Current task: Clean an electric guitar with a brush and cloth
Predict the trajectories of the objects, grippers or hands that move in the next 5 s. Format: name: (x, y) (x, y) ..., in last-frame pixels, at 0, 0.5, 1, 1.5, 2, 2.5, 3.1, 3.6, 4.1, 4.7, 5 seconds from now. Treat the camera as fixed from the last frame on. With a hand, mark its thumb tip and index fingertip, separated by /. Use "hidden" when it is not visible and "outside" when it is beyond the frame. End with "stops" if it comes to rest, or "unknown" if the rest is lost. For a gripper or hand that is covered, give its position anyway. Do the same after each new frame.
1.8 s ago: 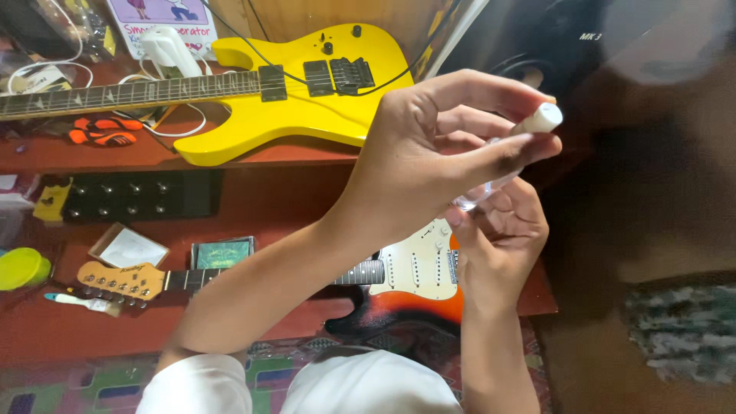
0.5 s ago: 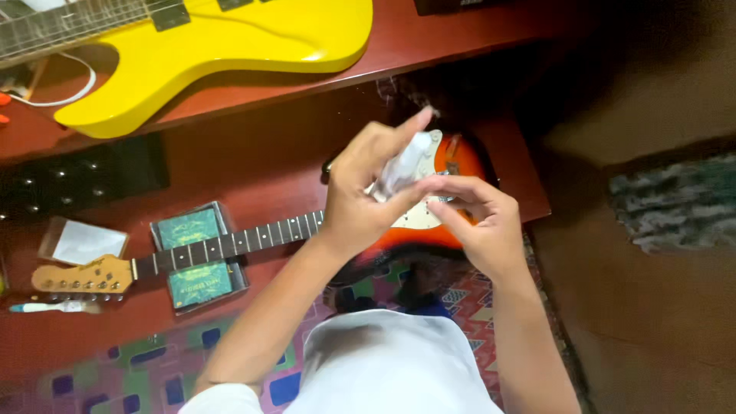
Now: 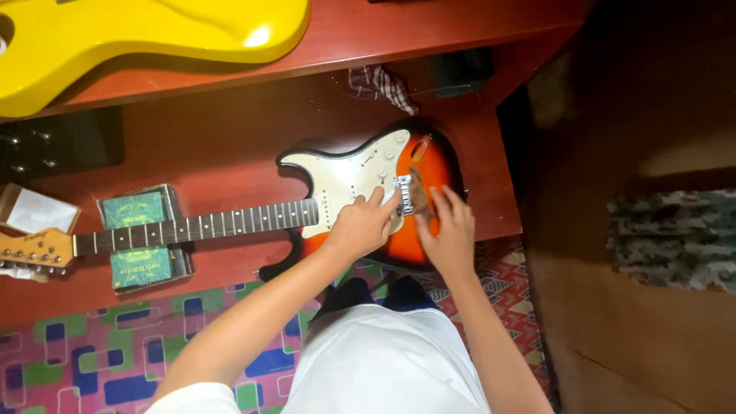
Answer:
small clear spray bottle with white cap: (385, 198) hidden hidden hidden (297, 243) (350, 244) (388, 240) (392, 244) (341, 252) (300, 269) (274, 258)
small brown cloth: (421, 198) (429, 196) (426, 196) (335, 237) (445, 207) (430, 217) (420, 228) (428, 232) (428, 214) (373, 230) (372, 226)
left hand: (389, 218)/(400, 192) (377, 214)/(384, 191) (347, 220)/(351, 195) (281, 236)/(288, 209) (304, 251)/(309, 226) (352, 245)/(356, 224) (408, 236)/(408, 232) (408, 237)/(407, 231) (348, 255)/(344, 238) (304, 274)/(300, 250) (275, 260)/(276, 240)
right hand: (419, 217)/(432, 189) (447, 217)/(444, 210) (422, 214)/(417, 206) (345, 254)/(351, 252) (438, 234)/(437, 228) (422, 233)/(445, 204) (433, 224)/(426, 220) (452, 221)/(468, 197) (432, 239)/(426, 207) (380, 246)/(381, 214) (369, 243)/(373, 214)

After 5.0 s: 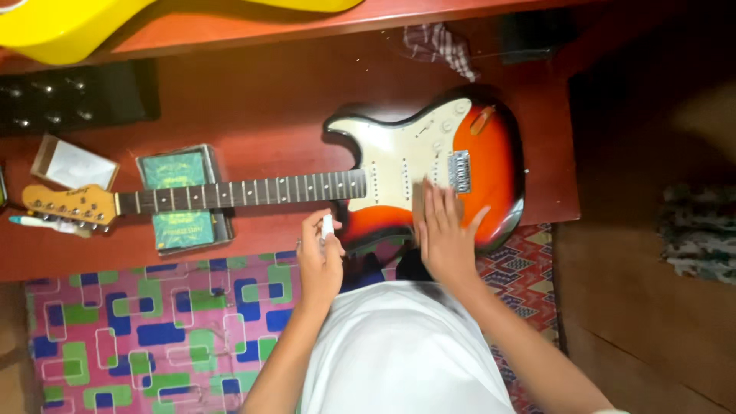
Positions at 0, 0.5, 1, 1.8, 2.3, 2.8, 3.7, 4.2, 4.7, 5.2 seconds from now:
small clear spray bottle with white cap: (327, 232) (281, 228) (347, 202) (341, 248) (361, 210) (364, 193) (333, 223) (333, 220) (344, 227) hidden
small brown cloth: (427, 205) (375, 228) (412, 221) (371, 190) (394, 177) (394, 179) (354, 197) (347, 189) (390, 157) (386, 153)
left hand: (328, 235)/(328, 214) (282, 230)/(284, 210) (349, 205)/(350, 183) (343, 254)/(330, 231) (367, 209)/(361, 185) (364, 197)/(363, 174) (334, 225)/(320, 202) (341, 215)/(331, 195) (360, 227)/(340, 210) (350, 195)/(348, 171)
right hand: (421, 222)/(428, 192) (379, 251)/(383, 226) (410, 243)/(419, 214) (377, 235)/(367, 203) (402, 211)/(389, 184) (388, 213)/(381, 184) (382, 212)/(362, 189) (375, 200)/(352, 181) (402, 164)/(398, 157) (395, 166)/(389, 162)

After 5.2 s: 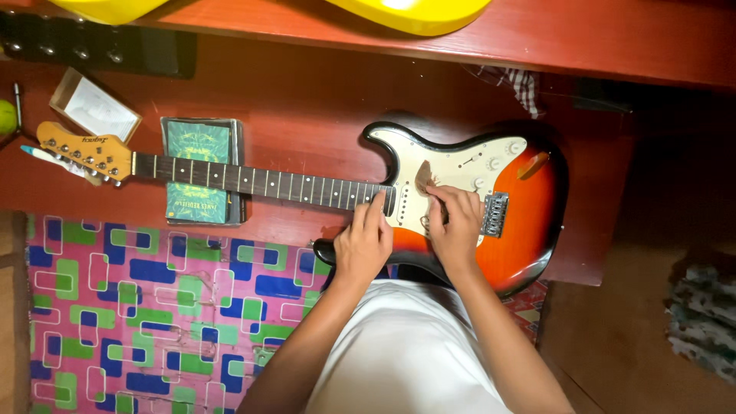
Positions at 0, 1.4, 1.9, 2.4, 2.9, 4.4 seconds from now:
small clear spray bottle with white cap: hidden (350, 221) (360, 213) (340, 222) (364, 227) (373, 202)
small brown cloth: (427, 182) (376, 193) (386, 222) (382, 197) (387, 206) (395, 199)
left hand: (379, 218)/(384, 193) (354, 226)/(350, 196) (371, 222)/(360, 197) (348, 226)/(343, 197) (380, 231)/(367, 217) (369, 213)/(373, 190)
right hand: (433, 197)/(428, 192) (384, 213)/(382, 184) (388, 202)/(394, 202) (373, 216)/(370, 195) (390, 204)/(391, 211) (395, 222)/(386, 208)

